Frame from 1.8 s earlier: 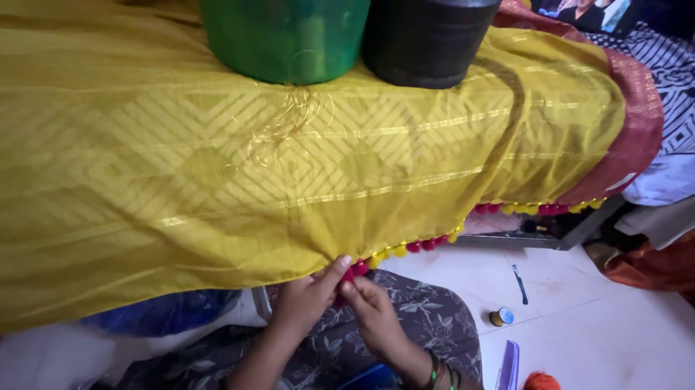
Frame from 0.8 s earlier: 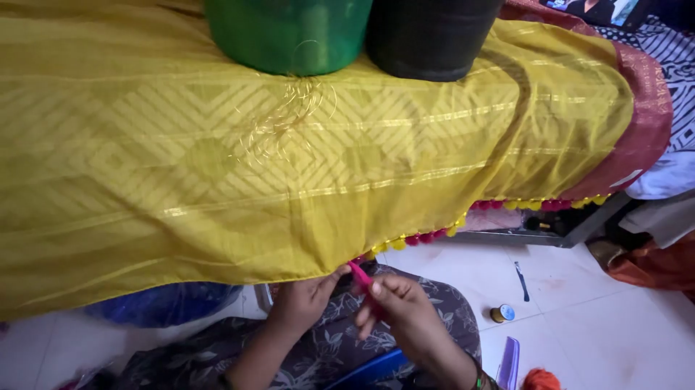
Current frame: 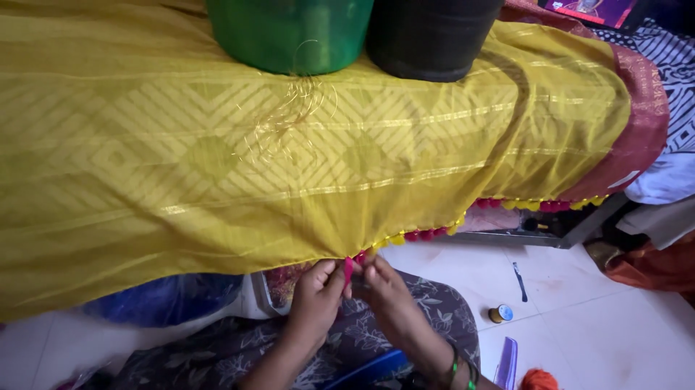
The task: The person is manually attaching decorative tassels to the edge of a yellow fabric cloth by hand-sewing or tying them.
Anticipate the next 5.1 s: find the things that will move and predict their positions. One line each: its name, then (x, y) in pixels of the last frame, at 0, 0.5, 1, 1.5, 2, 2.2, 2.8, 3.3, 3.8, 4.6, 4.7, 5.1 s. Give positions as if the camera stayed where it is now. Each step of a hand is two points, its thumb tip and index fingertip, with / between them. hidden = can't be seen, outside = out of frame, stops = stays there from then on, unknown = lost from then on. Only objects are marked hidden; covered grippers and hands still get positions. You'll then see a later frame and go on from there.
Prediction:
blue plastic comb: (371, 369) (371, 369) (371, 369) (353, 369) (388, 271) (384, 307) (377, 291) (380, 295) (380, 310) (380, 268) (382, 277) (384, 277)
pink thread tassel: (349, 271) (344, 283) (345, 271) (334, 271) (318, 295) (326, 282) (330, 279) (332, 280) (331, 288) (322, 290) (324, 287) (332, 273)
left hand: (346, 266)/(356, 274) (346, 265)/(348, 251) (349, 254)/(346, 235) (341, 248)/(341, 235) (341, 256)/(344, 263) (340, 257)/(347, 258) (340, 258)/(344, 256) (340, 256)/(344, 258) stops
right hand: (366, 270)/(355, 276) (354, 262)/(343, 264) (370, 324)/(372, 301) (375, 370)/(363, 360) (406, 284)/(374, 266) (399, 308)/(367, 309) (386, 300)/(356, 299) (387, 301)/(357, 303) (395, 307)/(358, 322) (392, 278)/(353, 272) (391, 287)/(356, 276) (387, 284)/(357, 285)

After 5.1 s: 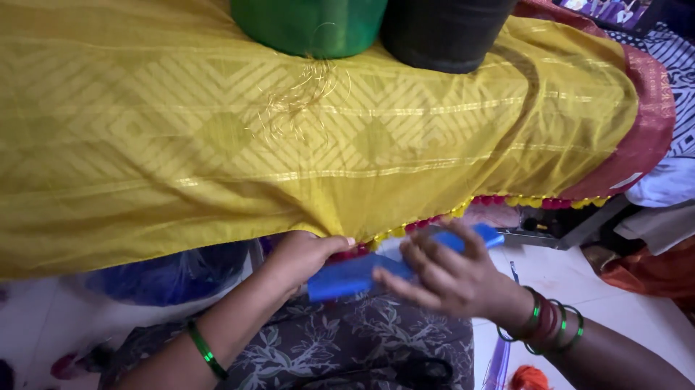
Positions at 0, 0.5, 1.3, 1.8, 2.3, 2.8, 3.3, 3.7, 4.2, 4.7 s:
blue plastic comb: (402, 263) (402, 275) (365, 352) stops
pink thread tassel: (340, 260) (347, 261) (355, 260) (357, 267) (357, 264) (356, 261) (354, 259) (348, 262) (354, 270) (349, 258)
left hand: (349, 241)/(350, 249) (349, 242)/(354, 244) (352, 265)/(362, 273) (356, 254)/(357, 251) (355, 262)/(355, 257) (351, 253)/(352, 252) (354, 266)/(345, 258) (345, 252)/(345, 256) (353, 257)/(348, 250) (348, 260)/(346, 254)
right hand: (399, 272)/(371, 271) (408, 288)/(376, 277) (376, 247)/(363, 257) (363, 262)/(358, 257) (360, 242)/(353, 228) (355, 267)/(347, 268) (360, 247)/(357, 242) (350, 266)/(349, 256) (359, 253)/(350, 251) (356, 251)/(349, 238)

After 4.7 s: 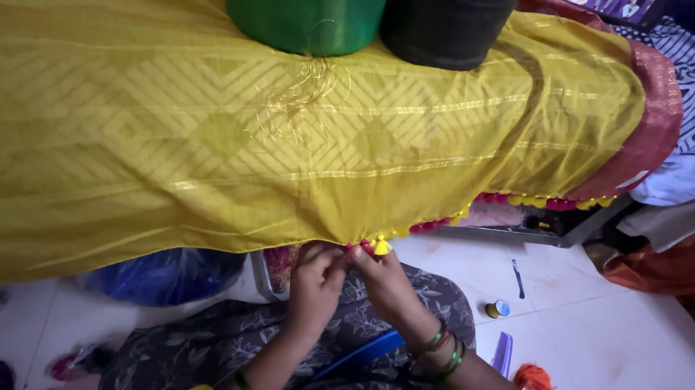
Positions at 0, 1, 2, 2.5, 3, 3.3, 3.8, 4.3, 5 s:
pink thread tassel: (349, 256) (350, 270) (364, 261) (361, 259) (357, 247) (358, 246) (359, 245) (359, 248) (357, 253)
short gold thread: hidden hidden hidden (357, 288) (387, 253) (398, 243) (406, 241) hidden hidden
left hand: (348, 257)/(346, 252) (355, 248)/(357, 244) (360, 252)/(357, 254) (357, 247)/(361, 252) (348, 240)/(354, 241) (349, 239)/(352, 243) (350, 240)/(356, 242) (362, 245)/(368, 254) (352, 240)/(357, 247)
right hand: (356, 248)/(349, 236) (385, 249)/(388, 244) (388, 179)/(385, 180) (361, 293)/(364, 296) (463, 258)/(453, 262) (502, 247)/(490, 253) (518, 243)/(505, 242) (373, 293)/(362, 263) (371, 300)/(362, 260)

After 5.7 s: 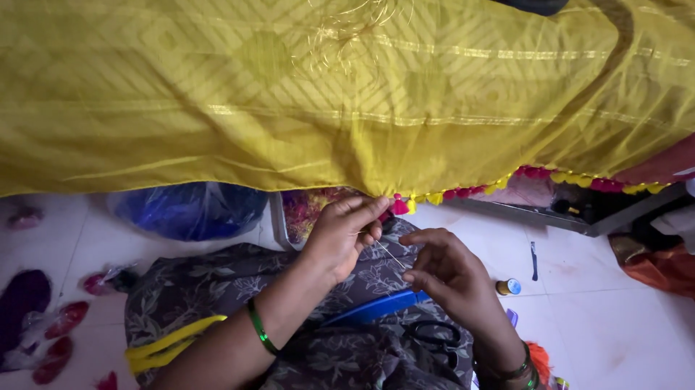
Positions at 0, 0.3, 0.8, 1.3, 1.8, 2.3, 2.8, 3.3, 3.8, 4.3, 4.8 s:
pink thread tassel: (386, 214) (388, 224) (395, 227) (366, 234) (368, 233) (370, 232) (372, 231) (369, 235) (367, 234) (365, 233) hidden
short gold thread: (391, 255) (392, 245) (394, 227) hidden hidden hidden (380, 227) stops
left hand: (381, 202)/(388, 206) (386, 211)/(388, 222) (387, 227)/(389, 228) (375, 225)/(375, 227) (360, 215)/(360, 207) (370, 223)/(372, 223) (369, 227)/(370, 224) (370, 219)/(359, 218) (372, 228)/(371, 222) (368, 227)/(368, 220) (365, 218)/(360, 213)
right hand: (406, 276)/(406, 241) (382, 272)/(387, 235) (409, 253)/(403, 247) (388, 222)/(368, 202) (366, 200)/(354, 180) (376, 228)/(381, 210) (403, 252)/(389, 241) (372, 214)/(350, 194) (390, 223)/(382, 207) (403, 260)/(391, 247) (373, 203)/(350, 182)

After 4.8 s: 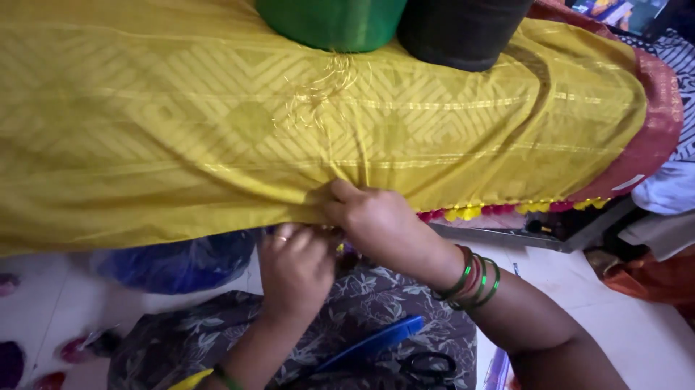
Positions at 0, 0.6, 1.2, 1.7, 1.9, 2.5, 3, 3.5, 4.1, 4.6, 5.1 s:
pink thread tassel: hidden hidden (345, 255) (347, 250) (343, 258) (341, 257) (345, 250) (340, 260) hidden hidden (356, 244)
left hand: (336, 241)/(332, 237) (347, 248)/(345, 242) (337, 230)/(335, 237) (355, 250)/(346, 248) (342, 243)/(334, 238) (339, 241)/(334, 235) (361, 252)/(356, 248) (366, 255)/(362, 248) (343, 247)/(340, 247) (348, 256)/(348, 255) (362, 265)/(361, 256)
right hand: (341, 226)/(318, 210) (360, 242)/(361, 241) (361, 239)/(359, 244) (361, 239)/(359, 242) (361, 240)/(359, 242) (360, 239)/(359, 242) (361, 238)/(364, 239) (383, 248)/(369, 235) (359, 254)/(350, 236) (372, 243)/(367, 236) (365, 250)/(366, 250)

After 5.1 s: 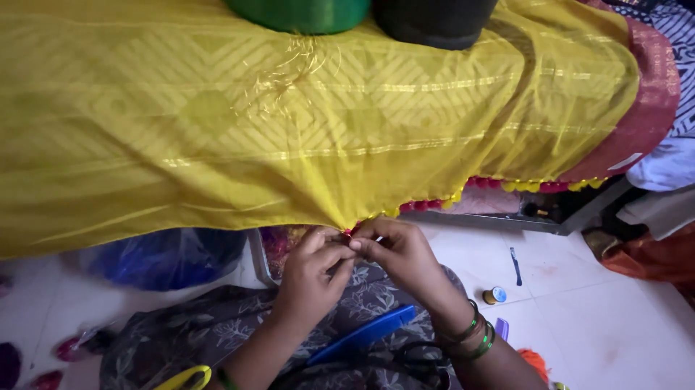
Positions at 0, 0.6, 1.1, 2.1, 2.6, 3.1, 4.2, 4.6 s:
pink thread tassel: (345, 238) (336, 252) (336, 252) (342, 243) (340, 236) (317, 247) (336, 240) (336, 240)
left hand: (353, 259)/(351, 250) (327, 236)/(333, 221) (327, 235)/(331, 221) (337, 229)/(338, 229) (349, 233)/(343, 227) (333, 233)/(325, 231) (324, 240)/(320, 242) (331, 253)/(331, 251)
right hand: (356, 244)/(358, 244) (363, 239)/(363, 234) (361, 242)/(361, 236) (368, 243)/(356, 232) (363, 226)/(360, 217) (347, 236)/(338, 222) (357, 243)/(361, 242) (357, 309)/(348, 296)

